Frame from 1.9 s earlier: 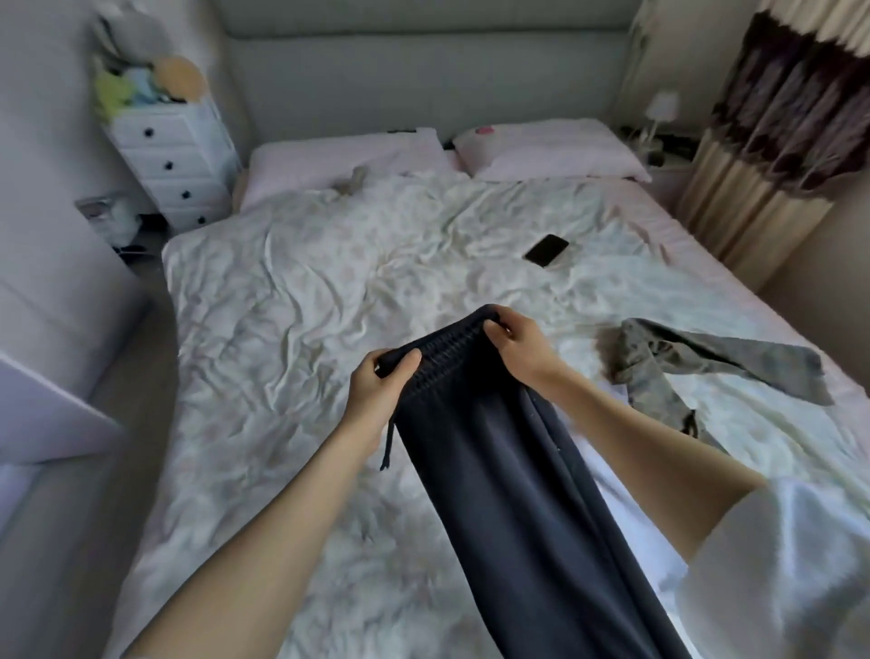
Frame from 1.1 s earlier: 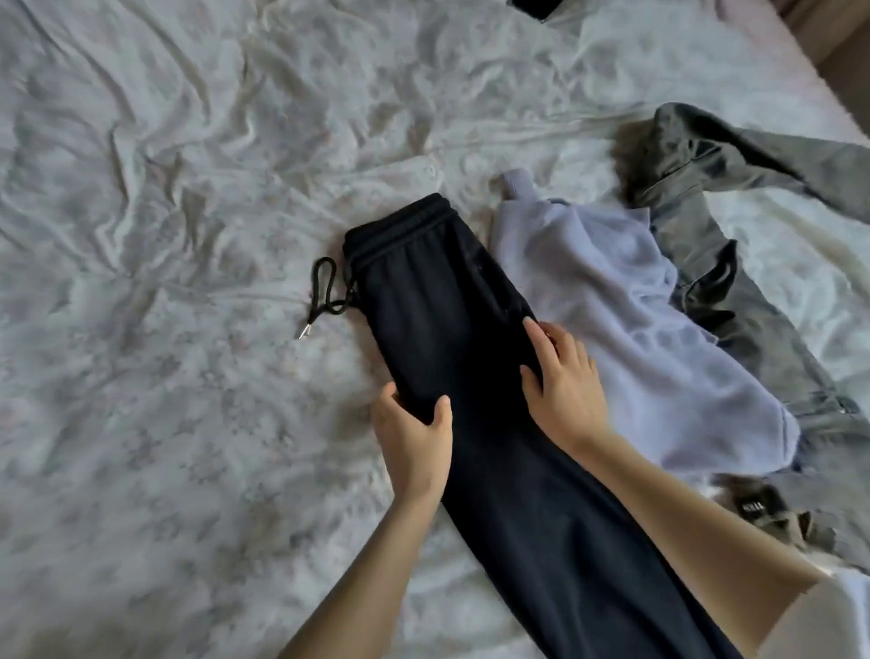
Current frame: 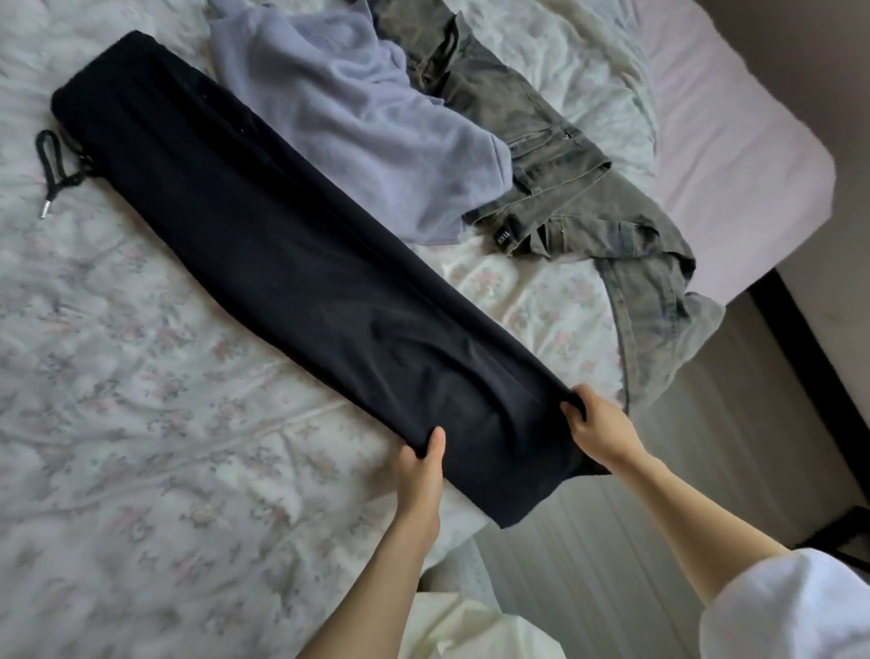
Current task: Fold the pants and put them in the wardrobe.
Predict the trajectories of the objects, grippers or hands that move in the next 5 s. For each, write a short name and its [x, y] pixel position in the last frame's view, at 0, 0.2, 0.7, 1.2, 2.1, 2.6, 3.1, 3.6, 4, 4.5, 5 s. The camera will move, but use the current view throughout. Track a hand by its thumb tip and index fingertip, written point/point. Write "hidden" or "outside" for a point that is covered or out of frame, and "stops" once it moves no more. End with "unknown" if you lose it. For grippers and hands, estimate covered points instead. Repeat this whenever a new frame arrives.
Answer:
black drawstring sweatpants: [340, 292] [347, 305] [356, 319] [353, 319] [303, 286] [258, 241] [318, 270] [373, 317] [379, 334] [384, 337] [370, 327]
left hand: [441, 428]/[439, 434] [429, 447]/[432, 449] [523, 522]/[522, 524] [464, 516]/[476, 526] [131, 158]/[65, 135] [124, 85]/[122, 94] [224, 200]/[221, 161] [254, 355]/[248, 329] [259, 332]/[247, 334] [215, 229]/[179, 250] [213, 228]/[205, 194]
right hand: [563, 402]/[568, 402] [590, 405]/[597, 420] [600, 466]/[605, 468] [584, 433]/[572, 408] [231, 182]/[203, 130] [265, 175]/[269, 162] [237, 44]/[252, 100] [326, 197]/[338, 165] [329, 216]/[348, 199] [365, 265]/[377, 228] [310, 168]/[222, 88]

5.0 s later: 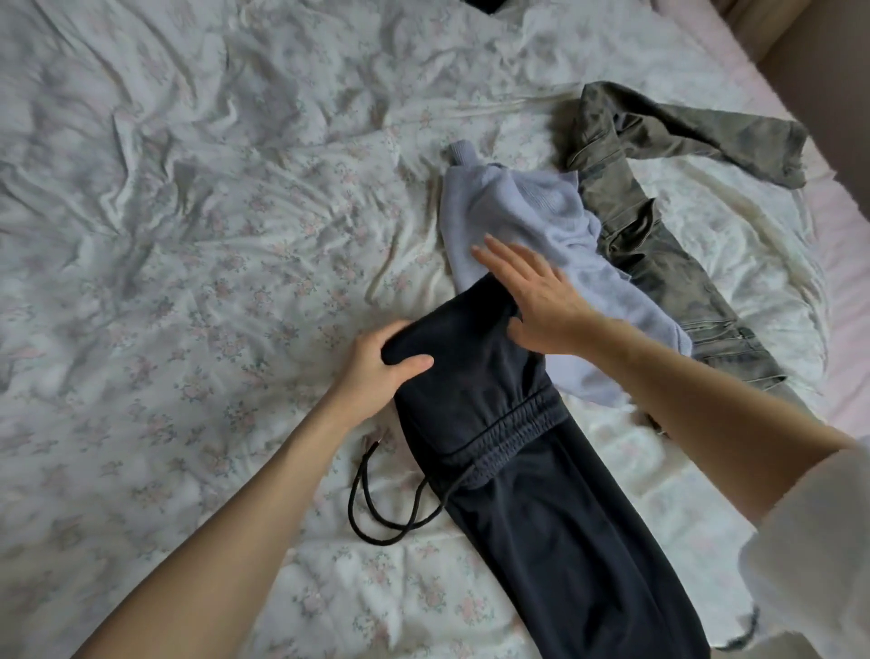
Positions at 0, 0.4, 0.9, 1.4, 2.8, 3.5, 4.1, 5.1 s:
black drawstring sweatpants: [523, 469] [491, 427] [452, 392] [524, 483] [548, 526] [446, 403] [473, 440] [486, 469]
left hand: [433, 354]/[437, 325] [376, 323]/[373, 304] [350, 280]/[336, 259] [456, 486]/[452, 457] [462, 482]/[443, 462] [351, 312]/[315, 274] [464, 588]/[487, 553] [375, 420]/[383, 449]
right hand: [518, 318]/[474, 243] [460, 272]/[456, 271] [439, 233]/[439, 222] [569, 374]/[538, 357] [533, 410]/[521, 402] [455, 245]/[443, 224] [602, 506]/[574, 476] [520, 343]/[521, 344]

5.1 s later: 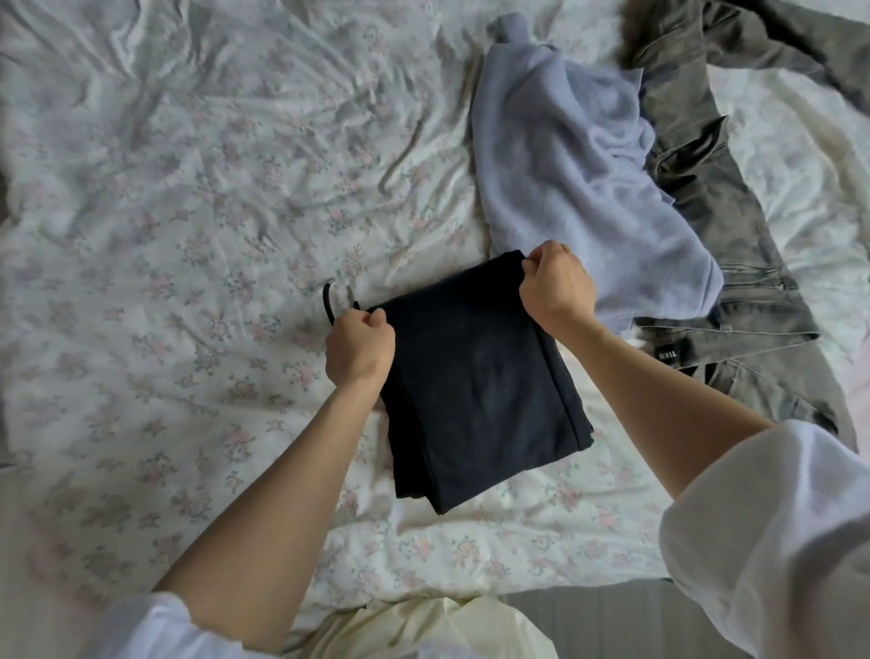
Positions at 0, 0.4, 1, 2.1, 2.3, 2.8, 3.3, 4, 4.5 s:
left hand: [370, 309]/[374, 337] [412, 293]/[392, 269] [478, 315]/[466, 290] unknown
right hand: [535, 256]/[536, 258] [512, 321]/[513, 286] [534, 428]/[547, 438] outside/[18, 212] unknown

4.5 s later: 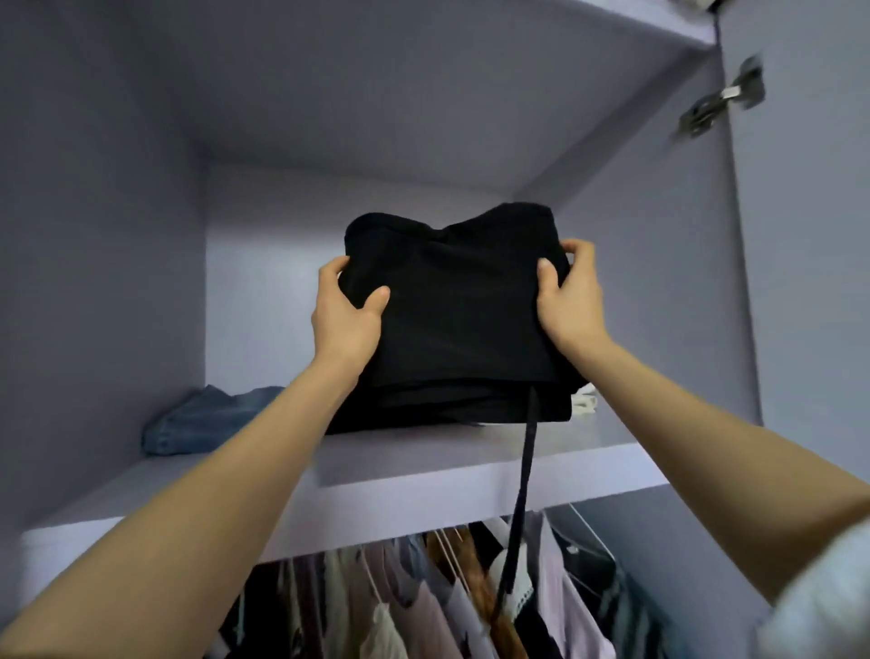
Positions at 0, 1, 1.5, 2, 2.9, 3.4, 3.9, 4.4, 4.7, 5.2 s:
black drawstring sweatpants: [455, 312] [384, 353] [385, 354] [395, 349] hidden hidden hidden hidden hidden hidden
left hand: [383, 284]/[352, 252] [358, 324]/[346, 315] [353, 345]/[334, 335] [366, 400]/[357, 374] unknown
right hand: [548, 256]/[556, 241] [409, 321]/[405, 329] [417, 348]/[411, 331] [411, 400]/[408, 403] unknown

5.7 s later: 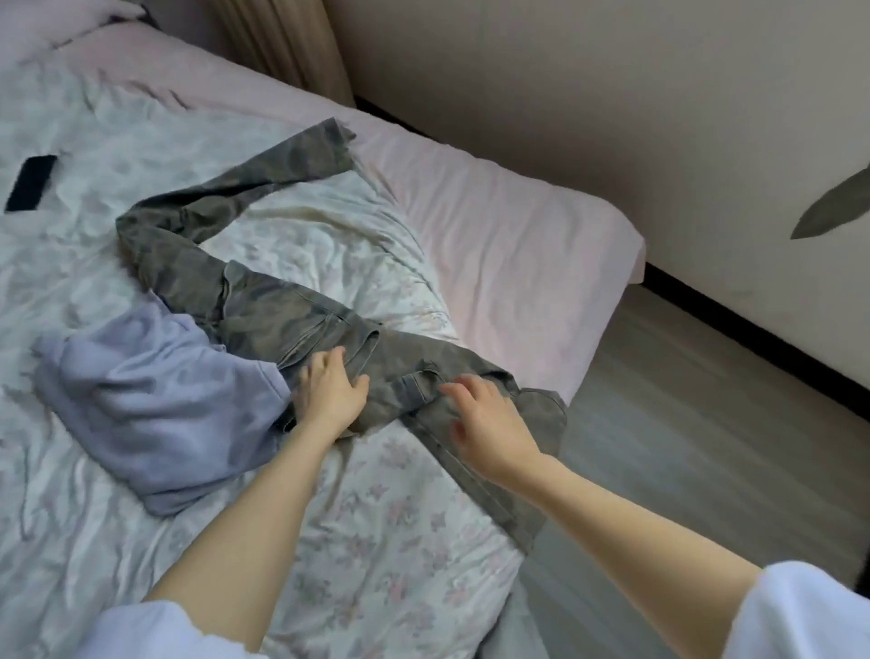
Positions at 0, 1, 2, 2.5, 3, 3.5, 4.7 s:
camouflage cargo pants: [347, 353] [398, 344] hidden hidden hidden hidden hidden
left hand: [364, 371]/[339, 345] [403, 258]/[419, 261] unknown
right hand: [462, 417]/[442, 380] [486, 434]/[504, 317] unknown

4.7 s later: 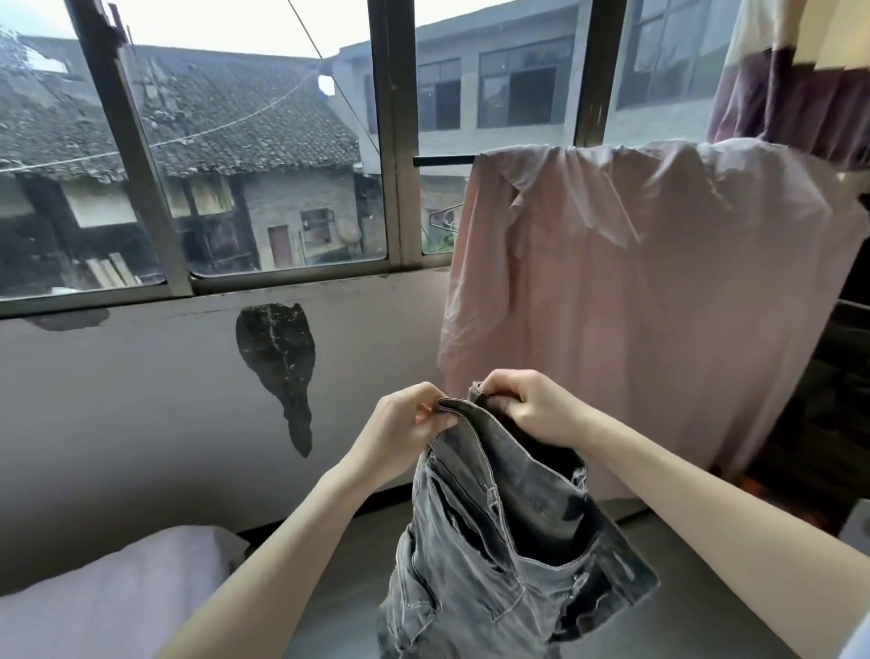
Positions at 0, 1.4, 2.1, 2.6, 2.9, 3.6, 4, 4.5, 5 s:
camouflage cargo pants: [483, 571] [415, 520] [388, 552] outside hidden outside outside outside outside
left hand: [453, 419]/[446, 417] [392, 357]/[376, 356] [284, 453]/[262, 448] unknown
right hand: [483, 401]/[471, 403] [511, 389]/[514, 368] [400, 383]/[388, 342] outside unknown

